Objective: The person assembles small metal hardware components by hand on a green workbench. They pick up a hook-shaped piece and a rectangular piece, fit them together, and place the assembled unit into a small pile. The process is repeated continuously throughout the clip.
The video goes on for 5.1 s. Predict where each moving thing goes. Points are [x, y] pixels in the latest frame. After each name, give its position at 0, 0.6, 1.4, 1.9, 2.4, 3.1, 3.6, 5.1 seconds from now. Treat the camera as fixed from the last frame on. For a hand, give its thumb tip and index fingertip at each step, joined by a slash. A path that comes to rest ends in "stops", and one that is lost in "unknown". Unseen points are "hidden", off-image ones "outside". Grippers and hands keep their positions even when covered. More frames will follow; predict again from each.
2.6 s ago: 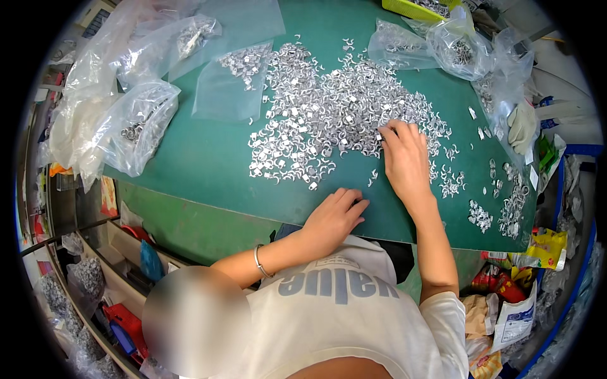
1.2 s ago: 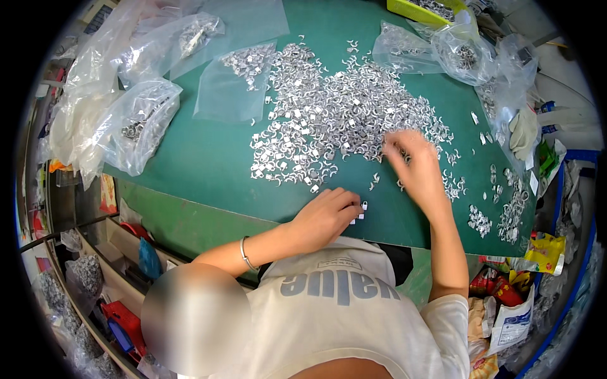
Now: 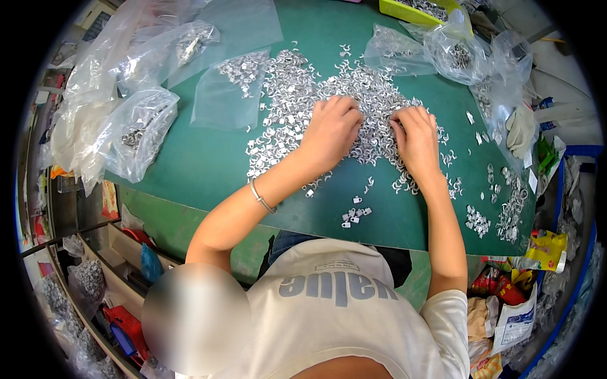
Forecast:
small silver metal hardware piece: hidden [386, 150] [390, 159] [388, 161] [391, 168] [396, 173] [394, 174] [397, 201]
handful of rectangular metal pieces: hidden hidden [368, 156] [369, 160] [372, 175] hidden hidden [352, 218]
left hand: [354, 129]/[361, 120] [373, 154]/[376, 148] [384, 163]/[383, 161] [384, 166]/[383, 160] [384, 175]/[387, 166] [386, 176]/[387, 169] [384, 176]/[387, 169] [382, 207]/[384, 201]
right hand: [394, 123]/[393, 116] [394, 157]/[392, 147] [395, 166]/[393, 158] [394, 166]/[394, 157] [391, 175]/[389, 163] [396, 179]/[393, 167] [395, 181]/[396, 169] [393, 202]/[391, 192]

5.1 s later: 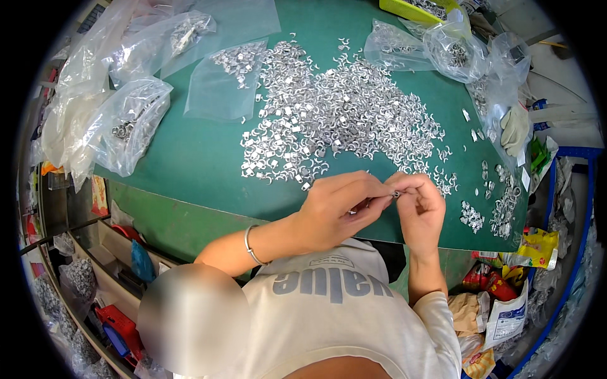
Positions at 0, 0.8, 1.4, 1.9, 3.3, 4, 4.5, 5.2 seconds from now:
small silver metal hardware piece: [396, 194] [398, 194] [389, 195] [392, 197] [387, 213] [384, 236] [385, 248] [383, 268]
handful of rectangular metal pieces: [352, 211] [358, 201] [363, 194] [348, 205] [345, 211] hidden hidden hidden
left hand: [381, 200]/[384, 194] [385, 198]/[390, 191] [376, 201]/[382, 190] [374, 203]/[382, 196] [374, 220]/[376, 216] [368, 234]/[379, 231] [370, 254]/[378, 243] [364, 267]/[376, 271]
right hand: [393, 195]/[390, 186] [392, 194]/[387, 192] [388, 195]/[391, 177] [386, 201]/[395, 187] [382, 214]/[384, 218] [373, 234]/[381, 219] [380, 248]/[376, 243] [373, 261]/[369, 252]

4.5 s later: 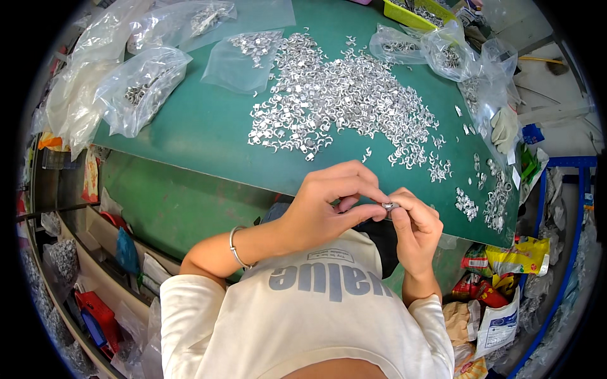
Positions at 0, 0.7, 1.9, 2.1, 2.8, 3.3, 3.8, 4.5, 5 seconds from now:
small silver metal hardware piece: [390, 207] [389, 225] [394, 223] [391, 214] [395, 202] [387, 204] [380, 199] [356, 188] [355, 178]
handful of rectangular metal pieces: hidden hidden hidden hidden [348, 197] [343, 195] [338, 194] [320, 187] hidden
left hand: [375, 214]/[384, 198] [371, 224]/[385, 222] [376, 224]/[387, 220] [374, 213]/[383, 209] [380, 213]/[392, 198] [373, 201]/[380, 195] [369, 205]/[376, 198] [347, 194]/[353, 182] [342, 183]/[346, 173]
right hand: [385, 209]/[380, 204] [378, 223]/[375, 210] [379, 221]/[375, 215] [376, 214]/[381, 210] [397, 202]/[377, 216] [374, 204]/[381, 203] [380, 202]/[371, 222] [351, 194]/[355, 198] [348, 186]/[352, 176]

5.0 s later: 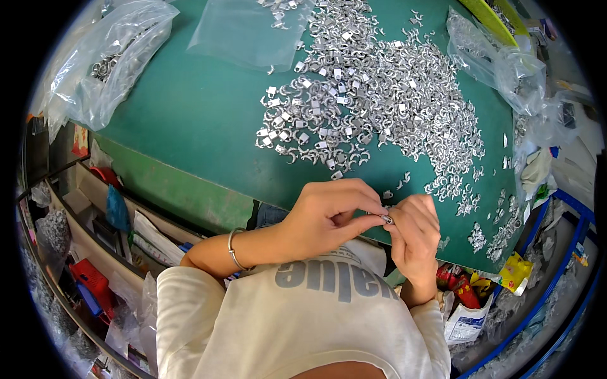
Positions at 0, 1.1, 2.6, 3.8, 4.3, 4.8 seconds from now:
small silver metal hardware piece: [388, 219] [394, 215] [397, 219] [392, 195] [418, 210] [501, 184]
left hand: [371, 222]/[380, 213] [378, 222]/[389, 204] [377, 221]/[385, 215] [373, 194]/[378, 188] [399, 195]/[404, 193] [399, 165]/[409, 161]
right hand: [377, 223]/[385, 214] [385, 216]/[387, 190] [386, 217]/[394, 211] [382, 199]/[389, 187] [410, 212]/[413, 212] [492, 187]/[496, 183]

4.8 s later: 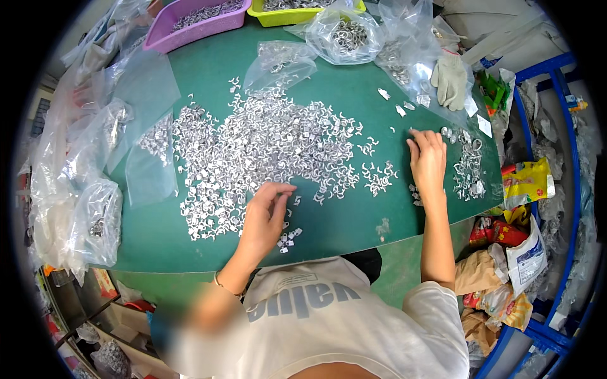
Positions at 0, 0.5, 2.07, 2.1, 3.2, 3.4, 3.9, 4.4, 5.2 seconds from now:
left hand: [286, 197]/[291, 189] [301, 155]/[299, 143] [288, 240]/[297, 214] [289, 240]/[296, 215] [305, 246]/[312, 231] [277, 202]/[279, 180] [262, 186]/[266, 168] [279, 165]/[282, 158] [294, 230]/[299, 223]
right hand: [409, 141]/[411, 134] [353, 138]/[353, 133] [313, 231]/[302, 217] [314, 230]/[303, 215] [312, 169]/[309, 163] [295, 149]/[292, 138] [308, 149]/[309, 143] [301, 151]/[302, 148] [316, 152]/[316, 150]

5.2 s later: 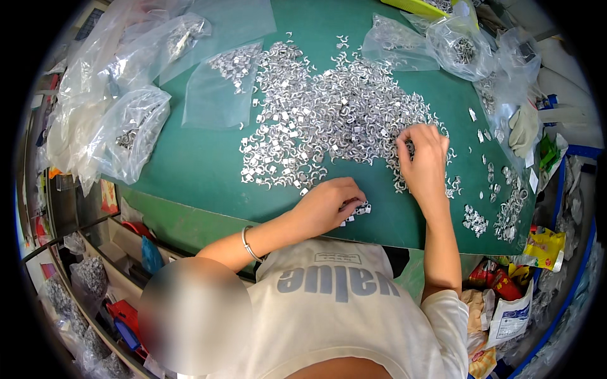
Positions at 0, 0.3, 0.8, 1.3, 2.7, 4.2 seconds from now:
left hand: [354, 206]/[362, 201] [353, 174]/[361, 163] [341, 108]/[346, 100] [338, 100]/[341, 90] [336, 129]/[340, 119] [350, 205]/[357, 196]
right hand: [402, 141]/[404, 139] [383, 136]/[389, 132] [398, 149]/[402, 151] [394, 115]/[401, 116] [400, 124]/[398, 115] [370, 141]/[369, 137]

